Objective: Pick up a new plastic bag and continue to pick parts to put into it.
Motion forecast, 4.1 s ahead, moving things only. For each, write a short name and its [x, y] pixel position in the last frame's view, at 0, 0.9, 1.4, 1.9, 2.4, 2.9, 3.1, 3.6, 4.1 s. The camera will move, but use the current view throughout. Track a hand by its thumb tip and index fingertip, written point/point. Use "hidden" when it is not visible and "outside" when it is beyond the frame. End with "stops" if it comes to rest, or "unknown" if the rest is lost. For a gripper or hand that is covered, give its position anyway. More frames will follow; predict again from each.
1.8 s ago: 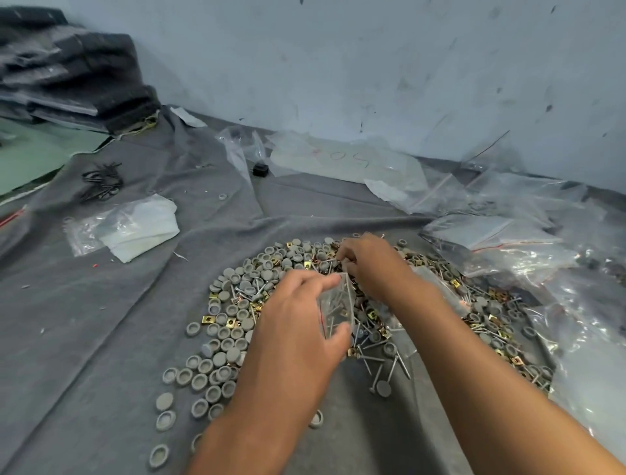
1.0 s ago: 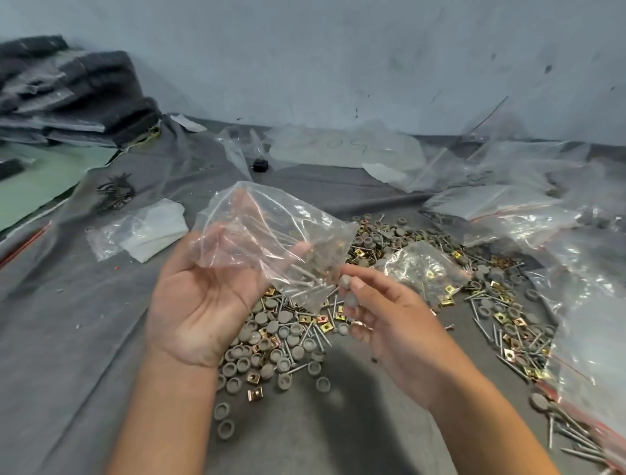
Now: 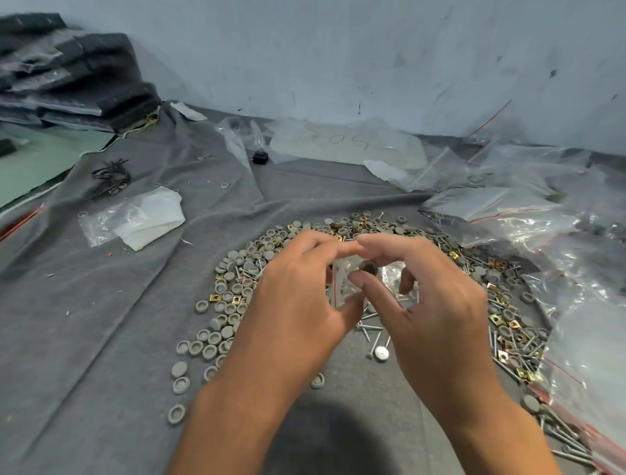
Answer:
clear zip bag with parts: [346, 279] [286, 280] [300, 291] [299, 288] [298, 287] [300, 291] [296, 283] [295, 284] [343, 285]
left hand: [368, 292]/[368, 247] [288, 290]/[296, 250] [305, 305]/[306, 261] [304, 303]/[304, 255] [303, 302]/[304, 254] [308, 302]/[310, 260] [307, 299]/[301, 251] [304, 300]/[303, 251] [347, 280]/[356, 248]
right hand: [359, 272]/[364, 241] [310, 363]/[303, 356] [327, 296]/[323, 289] [290, 373]/[298, 357] [316, 380]/[314, 375] [305, 295]/[302, 281] [306, 305]/[308, 308] [321, 300]/[314, 295] [369, 273]/[361, 263]

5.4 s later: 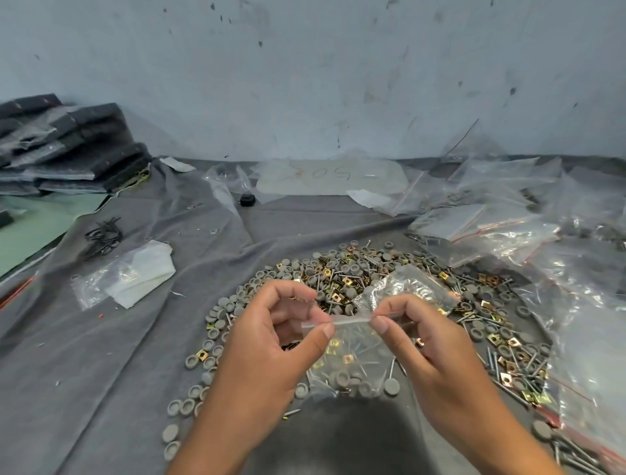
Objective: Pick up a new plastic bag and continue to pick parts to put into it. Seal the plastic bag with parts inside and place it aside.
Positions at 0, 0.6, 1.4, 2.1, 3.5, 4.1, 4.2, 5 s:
left hand: [337, 335]/[317, 299] [323, 331]/[293, 301] [335, 334]/[314, 307] [340, 338]/[308, 299] [298, 292]/[275, 263] [310, 293]/[295, 261] [317, 296]/[301, 264] [383, 330]/[371, 307]
right hand: [374, 320]/[369, 329] [377, 330]/[371, 317] [353, 331]/[368, 300] [359, 342]/[379, 295] [432, 215]/[434, 215] outside outside [484, 280]/[468, 269]

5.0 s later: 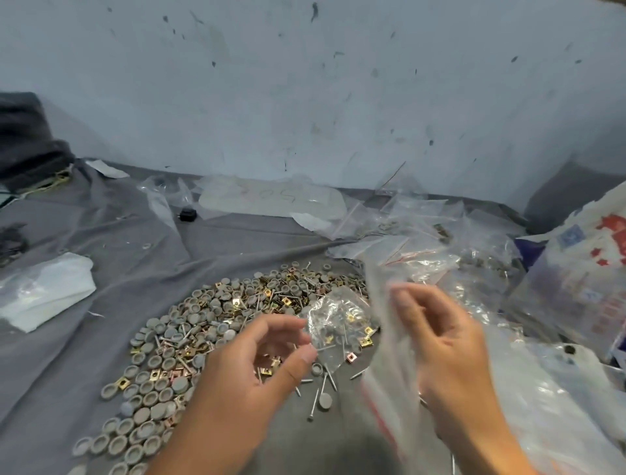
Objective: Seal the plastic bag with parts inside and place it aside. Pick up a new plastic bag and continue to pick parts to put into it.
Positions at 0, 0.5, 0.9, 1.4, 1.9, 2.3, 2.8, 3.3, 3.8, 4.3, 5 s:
clear zip bag with red strip: [393, 367] [350, 365] [328, 372] [293, 327] [242, 321] [235, 299] [178, 282] [213, 340] [232, 340] [241, 341] [243, 341]
clear bag of screws and brass nuts: [340, 321] [340, 321] [340, 321] [340, 321] [340, 321] [336, 316] [395, 287] hidden hidden hidden hidden
left hand: [313, 347]/[305, 326] [352, 402]/[349, 385] [311, 351]/[310, 358] [310, 342]/[296, 325] [214, 307]/[223, 309] [191, 309]/[207, 297] [180, 298]/[140, 263] [267, 384]/[259, 331] [282, 375]/[264, 323] [285, 380]/[267, 329] [283, 378]/[263, 323]
right hand: [396, 302]/[385, 293] [369, 313]/[358, 310] [315, 363]/[330, 342] [301, 351]/[299, 347] [319, 318]/[314, 339] [340, 329]/[348, 318] [412, 292]/[408, 291] [378, 347]/[377, 336] [325, 366]/[330, 367] [284, 345]/[277, 338] [303, 394]/[319, 382]

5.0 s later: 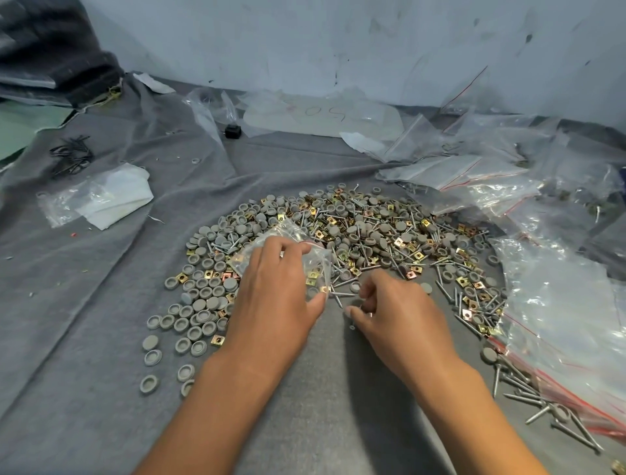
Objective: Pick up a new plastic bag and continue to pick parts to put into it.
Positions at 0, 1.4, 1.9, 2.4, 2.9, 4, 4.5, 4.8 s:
clear zip bag with red strip: [289, 250] [290, 248] [291, 245] [290, 244] [292, 248] [278, 238] stops
left hand: [328, 288]/[309, 234] [328, 291]/[313, 240] [329, 289]/[312, 236] [329, 291]/[314, 239] [329, 290]/[312, 237] [303, 294]/[273, 241] [305, 296]/[285, 236] [296, 294]/[272, 237]
right hand: [346, 305]/[363, 297] [329, 275]/[329, 273] [348, 278]/[343, 275] [327, 269]/[325, 263] [349, 269]/[350, 264] [322, 281]/[320, 267] [297, 270]/[298, 266] [305, 297]/[305, 288]

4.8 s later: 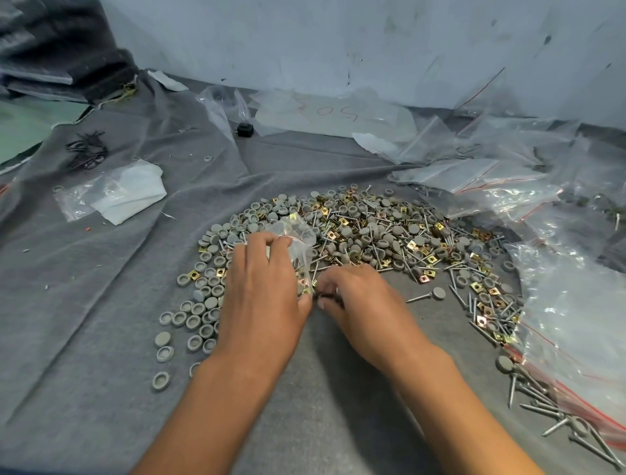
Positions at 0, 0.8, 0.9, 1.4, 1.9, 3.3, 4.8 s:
left hand: [308, 294]/[285, 236] [320, 295]/[299, 237] [320, 294]/[299, 236] [322, 290]/[300, 232] [321, 292]/[300, 234] [318, 290]/[294, 235] [316, 291]/[289, 234]
right hand: [316, 298]/[316, 288] [345, 271]/[347, 270] [355, 265]/[356, 264] [352, 266]/[347, 256] [342, 266]/[341, 267] [324, 277]/[329, 268] [329, 289]/[324, 268]

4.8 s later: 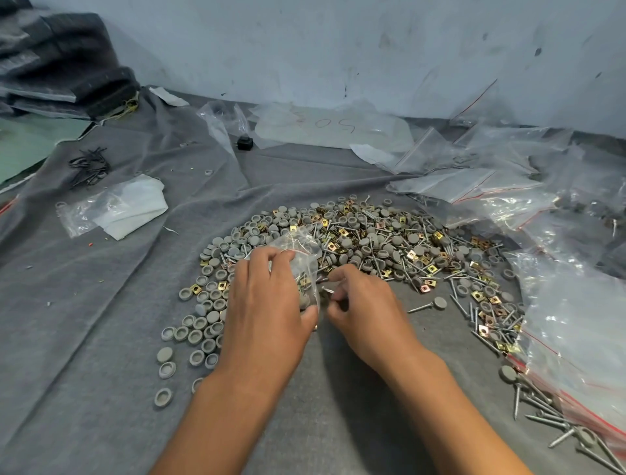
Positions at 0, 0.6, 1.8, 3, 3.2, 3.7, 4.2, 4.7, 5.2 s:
clear zip bag with red strip: [298, 255] [300, 256] [301, 253] [311, 264] [303, 263] [306, 266] [300, 265] [309, 267] [302, 242]
square brass nut: hidden hidden [346, 319] [346, 319] [348, 320] [326, 270] hidden hidden hidden
square brass nut: hidden hidden hidden hidden [312, 326] [312, 326] [310, 322] [318, 272] hidden
left hand: [318, 304]/[290, 247] [319, 301]/[290, 245] [326, 285]/[324, 262] [325, 301]/[316, 249] [308, 284]/[300, 240] [320, 298]/[304, 241] [314, 292]/[293, 234] [321, 292]/[307, 239] [336, 264]/[301, 210]
right hand: [330, 301]/[326, 280] [317, 309]/[318, 307] [327, 280]/[332, 267] [326, 277]/[327, 264] [336, 321]/[334, 307] [336, 265]/[326, 260] [303, 328]/[310, 312] [325, 274]/[327, 264] [380, 235]/[367, 243]

